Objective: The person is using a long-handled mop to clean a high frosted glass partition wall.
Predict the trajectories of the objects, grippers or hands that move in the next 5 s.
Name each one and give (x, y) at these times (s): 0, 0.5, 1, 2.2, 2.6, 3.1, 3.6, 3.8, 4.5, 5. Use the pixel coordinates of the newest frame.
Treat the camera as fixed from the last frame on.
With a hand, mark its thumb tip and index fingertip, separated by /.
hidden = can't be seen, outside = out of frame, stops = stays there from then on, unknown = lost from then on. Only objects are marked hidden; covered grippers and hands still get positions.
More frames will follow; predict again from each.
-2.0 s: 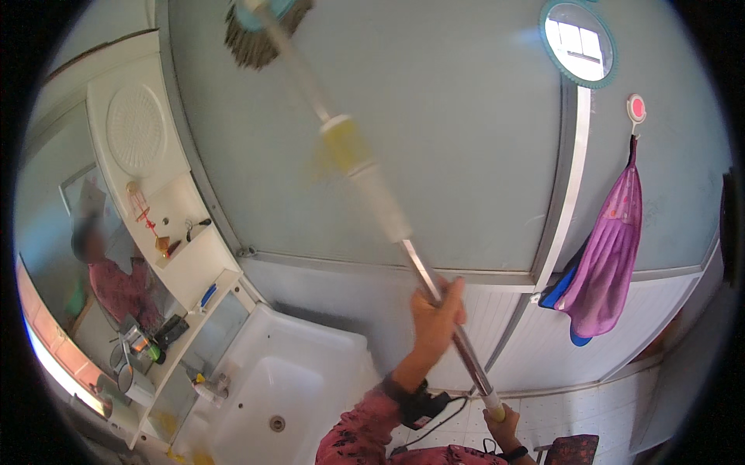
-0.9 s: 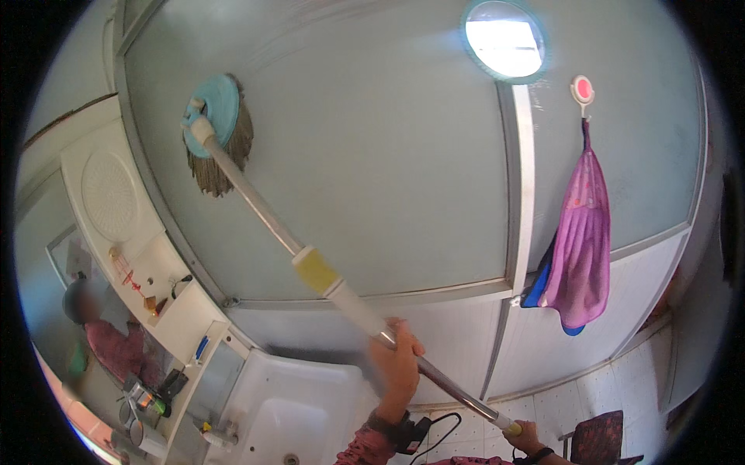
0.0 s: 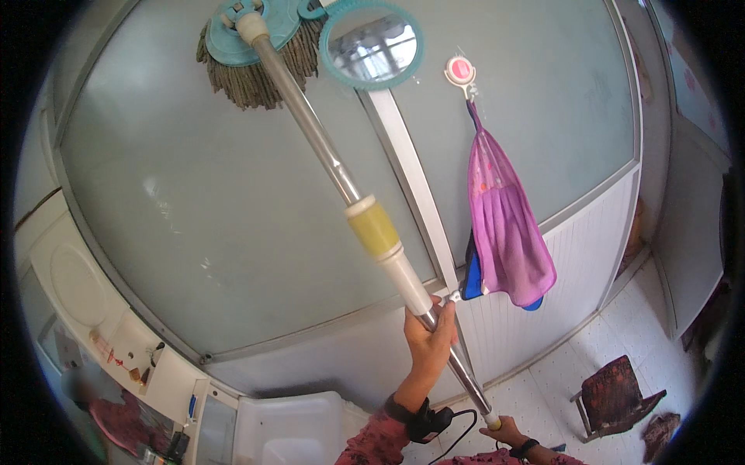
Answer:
long-handled mop with round blue head: (374, 229) (435, 311) (459, 357) (324, 317) (396, 373) (311, 329) (285, 376) (315, 380) (367, 363) (272, 356)
left hand: (453, 305)/(440, 302) (495, 356)/(484, 353) (508, 376)/(501, 379) (384, 341)/(380, 341) (449, 390)/(436, 382) (362, 352)/(349, 345) (331, 378)/(326, 379) (367, 385)/(361, 385) (384, 372)/(380, 363) (311, 369)/(311, 368)
right hand: (481, 428)/(491, 425) (507, 444)/(515, 438) (528, 446)/(536, 438) (493, 409)/(501, 400) (532, 429)/(540, 420) (493, 406)/(499, 397) (499, 398)/(504, 390) (526, 401)/(530, 394) (539, 404)/(544, 397) (495, 403)/(500, 396)

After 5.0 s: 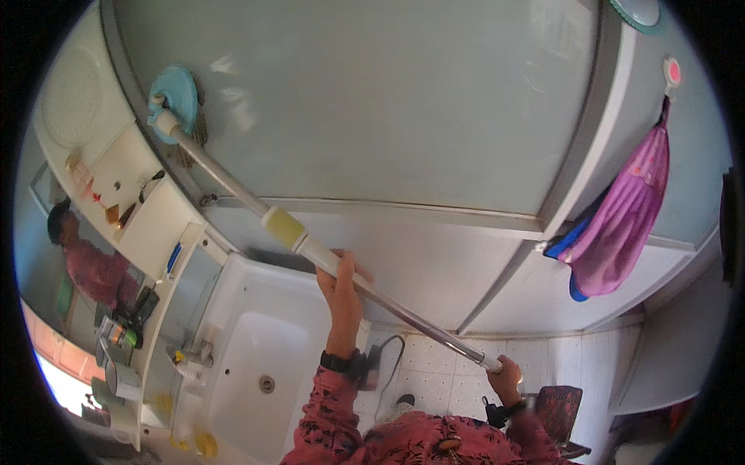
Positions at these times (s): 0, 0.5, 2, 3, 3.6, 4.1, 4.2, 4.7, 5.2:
long-handled mop with round blue head: (284, 228) (475, 303) (528, 359) (341, 298) (497, 358) (516, 387) (510, 386) (508, 398) (495, 352)
left hand: (346, 264)/(342, 261) (545, 345)/(539, 335) (559, 374)/(557, 373) (372, 305)/(381, 308) (543, 374)/(542, 376) (548, 405)/(545, 408) (543, 403)/(541, 408) (548, 409)/(544, 414) (530, 355)/(530, 362)
right hand: (488, 363)/(495, 357) (529, 403)/(536, 402) (547, 441)/(553, 443) (507, 377)/(514, 375) (564, 437)/(569, 436) outside outside outside (580, 423)/(583, 422)

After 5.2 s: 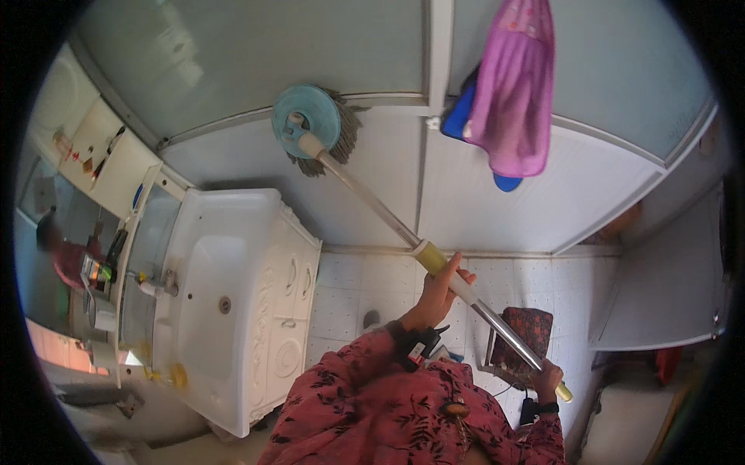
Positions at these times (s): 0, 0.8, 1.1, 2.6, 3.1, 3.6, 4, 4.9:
long-handled mop with round blue head: (431, 258) (270, 192) (263, 193) (416, 239) (274, 197) (317, 206) (449, 251) (404, 237)
left hand: (454, 254)/(457, 265) (276, 180)/(283, 189) (271, 181)/(280, 191) (446, 249)/(442, 231) (281, 187)/(291, 194) (340, 195)/(343, 204) (489, 245)/(493, 256) (431, 239)/(431, 244)
right hand: (538, 366)/(542, 365) (455, 244)/(459, 235) (441, 248)/(447, 238) (569, 303)/(569, 304) (438, 234)/(444, 224) (505, 260)/(519, 248) (616, 331)/(619, 331) (562, 298)/(571, 294)

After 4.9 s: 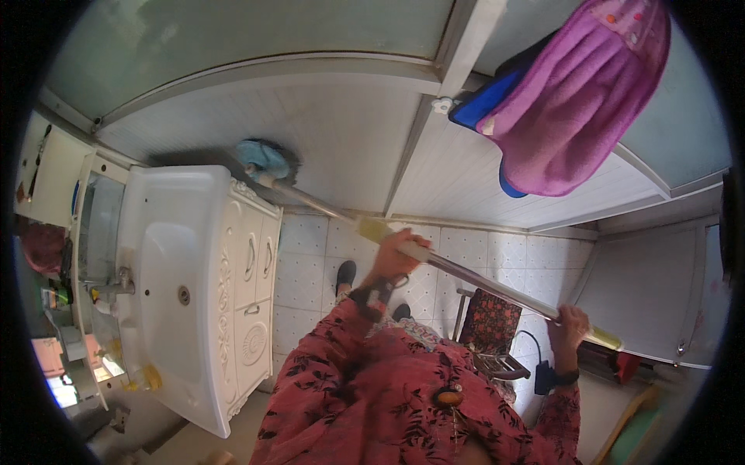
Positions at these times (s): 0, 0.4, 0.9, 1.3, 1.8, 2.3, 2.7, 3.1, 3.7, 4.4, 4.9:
long-handled mop with round blue head: (374, 229) (388, 234) (378, 224) (322, 215) (402, 254) (347, 223) (346, 218) (338, 228) (393, 257) (333, 233) (380, 256)
left hand: (408, 235)/(407, 240) (440, 243)/(439, 252) (421, 234)/(419, 234) (361, 212)/(361, 217) (424, 249)/(430, 258) (370, 211)/(381, 222) (368, 208)/(376, 217) (373, 223)/(375, 231) (418, 249)/(421, 256) (367, 247)/(373, 251) (393, 254)/(408, 263)
right hand: (545, 311)/(555, 310) (576, 319)/(584, 320) (559, 307)/(564, 310) (513, 300)/(526, 294) (536, 335)/(548, 332) (512, 282)/(522, 275) (516, 281)/(528, 273) (510, 304)/(517, 294) (533, 336)/(539, 331) (430, 292)/(442, 290) (520, 355)/(529, 346)

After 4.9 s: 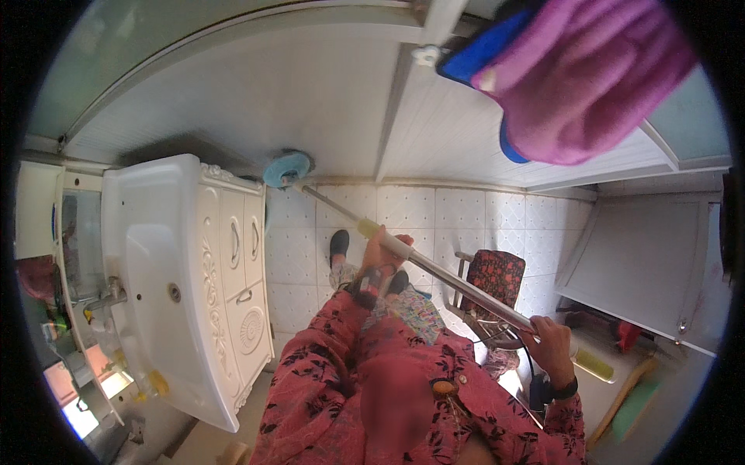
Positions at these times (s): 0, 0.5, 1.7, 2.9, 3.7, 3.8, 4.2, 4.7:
long-handled mop with round blue head: (369, 229) (423, 271) (423, 268) (347, 230) (370, 234) (378, 235) (409, 251) (453, 271)
left hand: (383, 225)/(401, 233) (441, 273)/(464, 288) (444, 279)/(451, 282) (376, 244)/(381, 251) (408, 262)/(411, 268) (416, 263)/(419, 269) (448, 290)/(451, 294) (509, 329)/(513, 330)
right hand: (525, 334)/(534, 324) (521, 375)/(533, 374) (513, 377)/(524, 372) (437, 305)/(449, 304) (460, 326)/(468, 324) (465, 330)/(473, 328) (493, 372)/(501, 366) (530, 385)/(541, 379)

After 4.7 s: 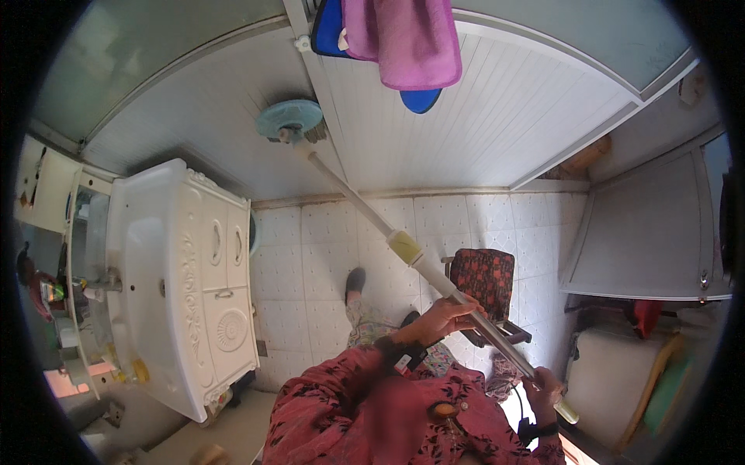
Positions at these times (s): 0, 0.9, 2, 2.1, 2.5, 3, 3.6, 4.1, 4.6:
long-handled mop with round blue head: (405, 248) (370, 246) (385, 232) (393, 224) (472, 91) hidden hidden hidden hidden
left hand: (470, 300)/(477, 301) (440, 305)/(444, 302) (469, 310)/(471, 304) (476, 307)/(478, 300) (559, 272)/(566, 240) (505, 230)/(517, 205) (567, 148)/(545, 161) (501, 11)/(529, 38) (319, 129)/(330, 129)
right hand: (523, 377)/(535, 369) (488, 368)/(501, 365) (479, 344)/(486, 337) (479, 338)/(485, 331) (494, 303)/(499, 306) (676, 159)/(650, 188) unknown

